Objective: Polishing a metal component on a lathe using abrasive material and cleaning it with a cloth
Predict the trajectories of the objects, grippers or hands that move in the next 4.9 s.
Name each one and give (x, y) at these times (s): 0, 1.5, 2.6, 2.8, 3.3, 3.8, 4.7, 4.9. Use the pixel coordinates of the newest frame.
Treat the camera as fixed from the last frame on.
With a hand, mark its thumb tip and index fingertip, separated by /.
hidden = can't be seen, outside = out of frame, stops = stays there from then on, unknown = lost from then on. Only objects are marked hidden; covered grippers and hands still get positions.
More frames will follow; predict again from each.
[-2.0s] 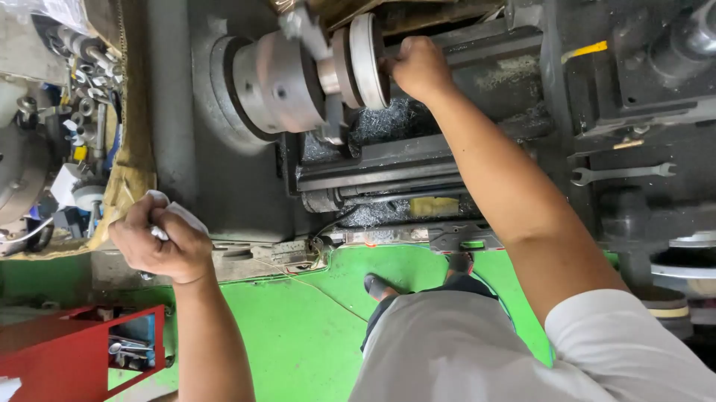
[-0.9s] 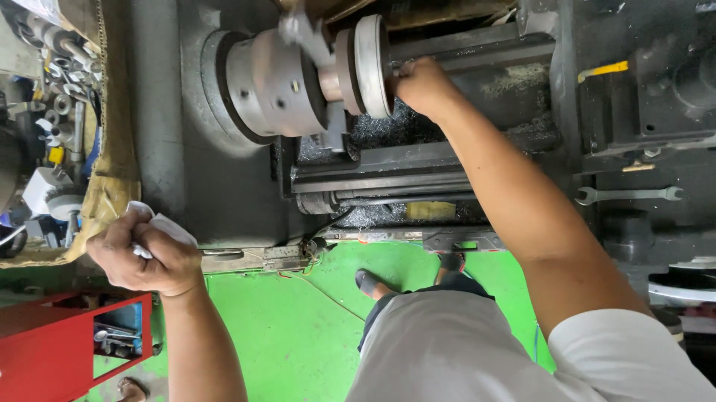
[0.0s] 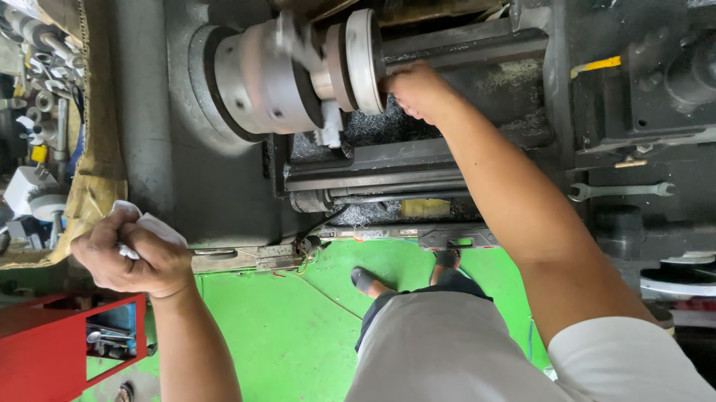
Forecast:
right hand: (383, 87)/(382, 97) (379, 90)/(390, 99) (384, 91)/(395, 99) (384, 93)/(396, 101) (387, 92)/(401, 97) (386, 90)/(400, 97) (384, 98)/(400, 103) (385, 99)/(401, 105)

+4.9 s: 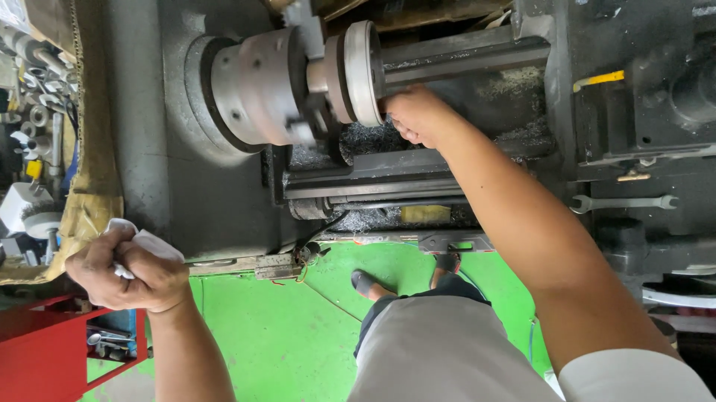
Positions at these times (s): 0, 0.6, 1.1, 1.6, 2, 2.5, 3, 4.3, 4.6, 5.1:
white cloth: (145, 243) (146, 244) (143, 242) (134, 249) (131, 253) (130, 254) (132, 248) (140, 240) stops
left hand: (114, 248)/(120, 231) (115, 250)/(124, 231) (121, 241)/(121, 237) (109, 247)/(122, 240) (105, 262)/(123, 247) (95, 258)/(115, 252) (107, 248)/(124, 240) (112, 239)/(117, 238) (116, 242)/(119, 243) (114, 234)/(118, 230)
right hand: (382, 110)/(397, 117) (375, 104)/(392, 113) (378, 96)/(377, 109) (385, 102)/(402, 110) (385, 108)/(400, 115) (381, 103)/(401, 110) stops

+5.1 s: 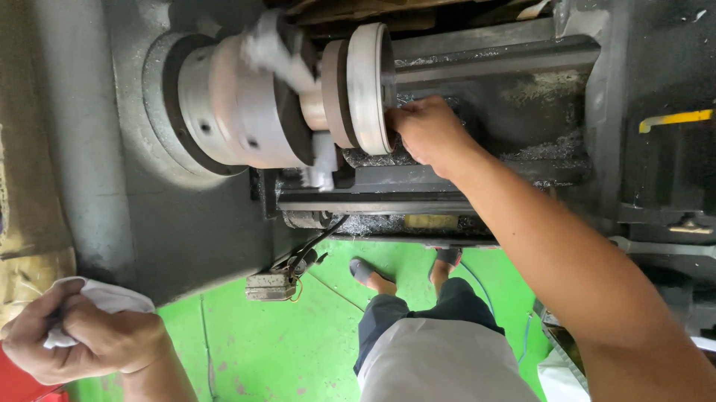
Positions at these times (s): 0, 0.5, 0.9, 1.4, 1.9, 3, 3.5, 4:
small piece of abrasive paper: (390, 118) (391, 123) (393, 126) (393, 112) (392, 98) (393, 103) stops
right hand: (383, 115)/(411, 130) (379, 117)/(410, 141) (383, 130)/(409, 141) (385, 110)/(406, 126) (384, 93)/(417, 118) (383, 99)/(401, 129) (383, 107)/(409, 128) (386, 100)/(414, 124)

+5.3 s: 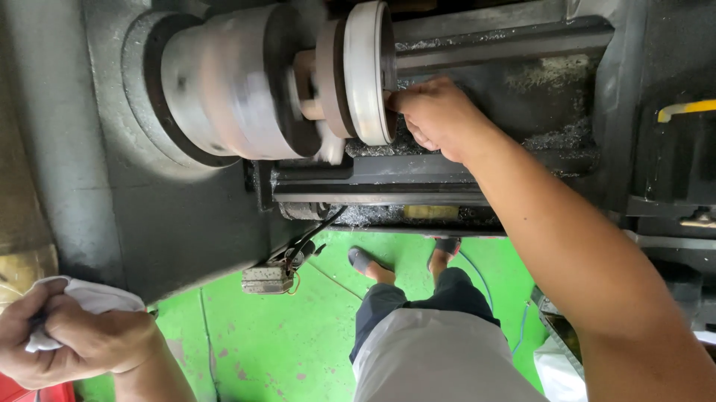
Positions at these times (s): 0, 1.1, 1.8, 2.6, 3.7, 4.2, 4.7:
small piece of abrasive paper: (389, 100) (394, 112) (398, 99) (402, 80) (402, 96) (400, 94) (403, 87)
left hand: (52, 302)/(53, 300) (53, 302)/(54, 303) (46, 309)/(72, 298) (58, 303)/(74, 293) (56, 307)/(59, 304) (55, 303)/(56, 301) (55, 300)/(59, 296)
right hand: (387, 104)/(426, 112) (389, 114)/(421, 131) (395, 98)/(414, 137) (403, 77)/(420, 90) (397, 95)/(424, 118) (395, 91)/(415, 114) (402, 91)/(394, 96)

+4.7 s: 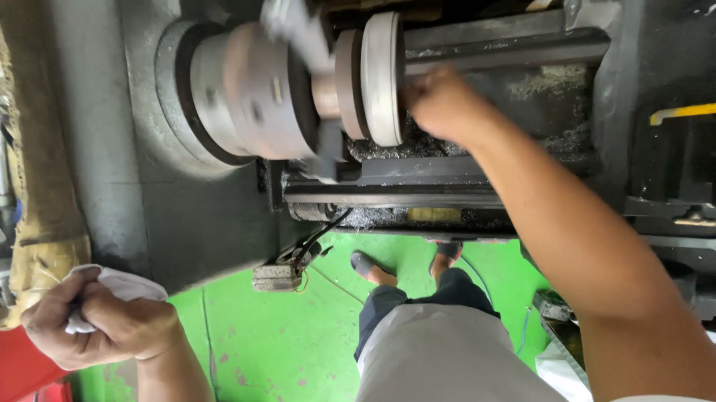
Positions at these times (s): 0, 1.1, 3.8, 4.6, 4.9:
small piece of abrasive paper: (411, 92) (405, 92) (397, 108) (406, 105) (409, 92)
left hand: (86, 286)/(90, 282) (84, 287)/(90, 285) (61, 297)/(69, 282) (69, 296)/(76, 275) (68, 293)/(74, 275)
right hand: (410, 96)/(401, 101) (400, 83)/(423, 114) (411, 116)/(418, 126) (424, 114)/(427, 127) (419, 97)/(412, 91)

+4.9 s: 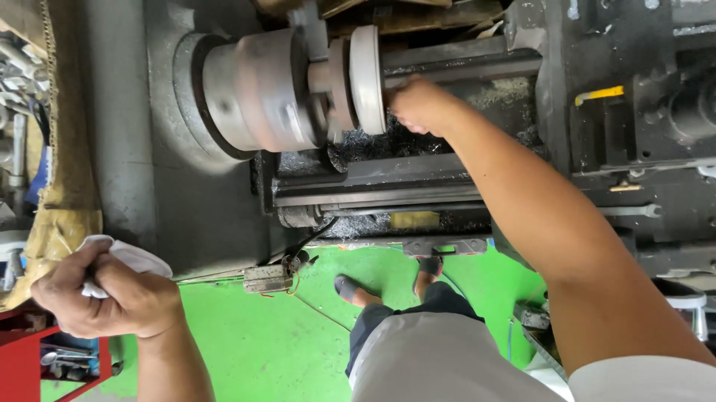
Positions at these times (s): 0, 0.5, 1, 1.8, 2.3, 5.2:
right hand: (397, 103)/(391, 102) (401, 115)/(401, 118) (390, 102)/(385, 105) (371, 99)/(401, 128) (371, 102)/(408, 126) (415, 172)/(418, 182)

